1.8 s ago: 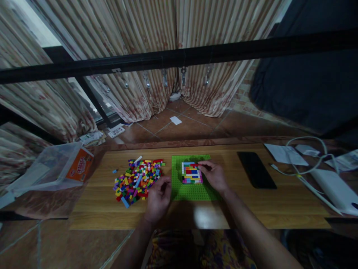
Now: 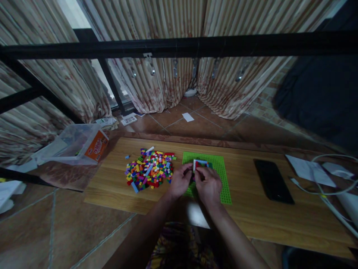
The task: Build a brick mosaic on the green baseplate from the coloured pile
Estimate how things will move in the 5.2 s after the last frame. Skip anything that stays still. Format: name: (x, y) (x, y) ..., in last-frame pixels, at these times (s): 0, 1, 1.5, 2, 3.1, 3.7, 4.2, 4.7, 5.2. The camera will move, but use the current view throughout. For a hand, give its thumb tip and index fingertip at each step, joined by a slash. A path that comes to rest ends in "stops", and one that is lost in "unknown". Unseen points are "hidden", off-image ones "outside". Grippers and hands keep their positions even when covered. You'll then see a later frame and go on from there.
left hand: (191, 172)/(195, 166) (196, 162)/(196, 161) (196, 165)/(196, 163) (196, 174)/(198, 169) (146, 172)/(146, 168) (152, 148)/(150, 150) (153, 150)/(153, 150) (145, 167)/(147, 168) (138, 169)/(138, 165)
right hand: (197, 171)/(195, 171) (203, 171)/(197, 168) (206, 175)/(202, 170) (207, 178)/(202, 173) (195, 187)/(192, 183) (200, 202)/(195, 200) (200, 202)/(196, 200) (192, 200)/(187, 197) (168, 156)/(167, 154)

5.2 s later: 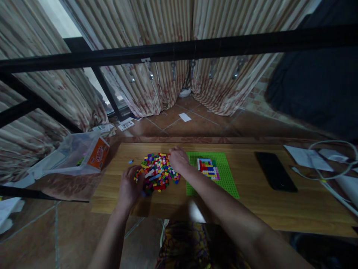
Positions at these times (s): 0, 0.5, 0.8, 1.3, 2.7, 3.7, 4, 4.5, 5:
long white brick: hidden hidden hidden hidden (172, 180) (205, 160) stops
left hand: (143, 173)/(143, 169) (145, 169)/(141, 162) (141, 170)/(138, 165) (144, 174)/(143, 170) (170, 184)/(172, 180) (196, 158)/(198, 156) (201, 159)/(203, 157) stops
right hand: (171, 157)/(170, 155) (172, 160)/(172, 160) (173, 162)/(171, 163) (174, 161)/(170, 161) (178, 181)/(175, 178) (212, 162)/(210, 162) (211, 161)/(210, 161) (210, 161)/(209, 162) (215, 162)/(213, 160)

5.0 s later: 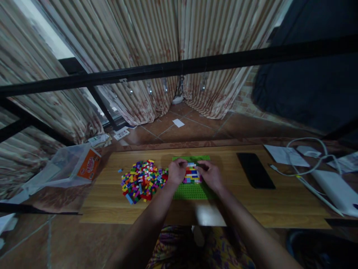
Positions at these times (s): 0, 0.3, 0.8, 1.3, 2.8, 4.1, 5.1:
small dark blue brick: hidden hidden hidden hidden (162, 199) (192, 196) (198, 165)
left hand: (185, 163)/(189, 163) (172, 168)/(174, 166) (140, 203)/(141, 199) (145, 208)/(147, 204) (156, 198)/(159, 201) (167, 190)/(167, 194) (166, 188)/(167, 188)
right hand: (198, 166)/(197, 164) (209, 176)/(207, 175) (181, 201)/(178, 200) (161, 201)/(158, 202) (160, 202)/(159, 200) (191, 197)/(192, 195) (198, 165)/(198, 165)

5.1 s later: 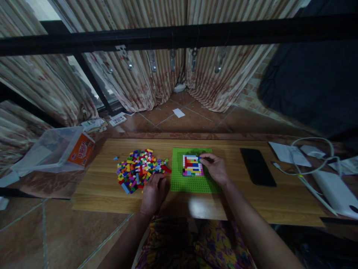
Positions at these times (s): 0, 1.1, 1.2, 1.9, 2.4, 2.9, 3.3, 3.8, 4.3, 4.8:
long red brick: (166, 169) (166, 169) (166, 169) (168, 172) (173, 169) (201, 165) stops
left hand: (164, 179)/(166, 179) (164, 180)/(166, 180) (163, 179)/(166, 180) (158, 182)/(160, 176) (158, 181)/(160, 176) (178, 174)/(181, 168) (190, 156)/(195, 153) (197, 156)/(199, 157) (198, 158)/(200, 158) (191, 152)/(193, 151)
right hand: (200, 158)/(200, 158) (203, 159)/(203, 157) (206, 160)/(207, 159) (171, 174)/(165, 172) (175, 174)/(172, 169) (202, 167)/(200, 164) (200, 166)/(198, 165) (200, 166)/(197, 166) (200, 165)/(196, 168) (212, 167)/(208, 168)

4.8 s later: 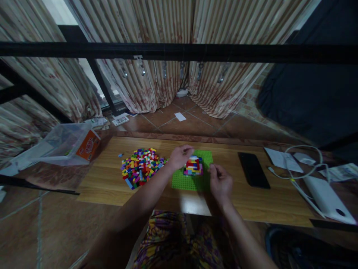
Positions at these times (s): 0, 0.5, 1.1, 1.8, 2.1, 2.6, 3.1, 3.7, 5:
long light blue brick: hidden hidden hidden hidden (142, 172) (195, 173) (209, 166) (202, 163) (200, 163)
long light blue brick: (129, 183) (129, 183) (129, 183) (139, 184) (140, 182) stops
left hand: (192, 152)/(194, 152) (145, 177)/(146, 177) (130, 190)/(128, 183) (140, 189)/(139, 181) (141, 188)/(138, 180) (141, 185)/(137, 179) stops
right hand: (211, 167)/(207, 168) (194, 184)/(191, 183) (150, 190)/(145, 190) (150, 179)/(150, 179) (147, 173)/(148, 174) (198, 178)/(196, 178) (214, 171)/(211, 171) (205, 167)/(204, 168) (199, 160)/(200, 163)

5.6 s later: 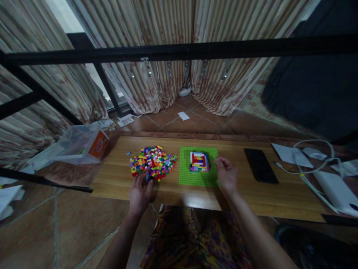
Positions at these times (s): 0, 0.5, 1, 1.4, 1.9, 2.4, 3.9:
red brick: (158, 177) (158, 177) (158, 177) (161, 178) (207, 162) stops
left hand: (151, 180)/(148, 175) (149, 184)/(149, 179) stops
right hand: (216, 158)/(214, 161) (178, 186)/(174, 186) (164, 180)/(160, 180) (167, 179)/(165, 179) (209, 166)/(208, 164) (211, 162)/(210, 163) (213, 161)/(212, 164)

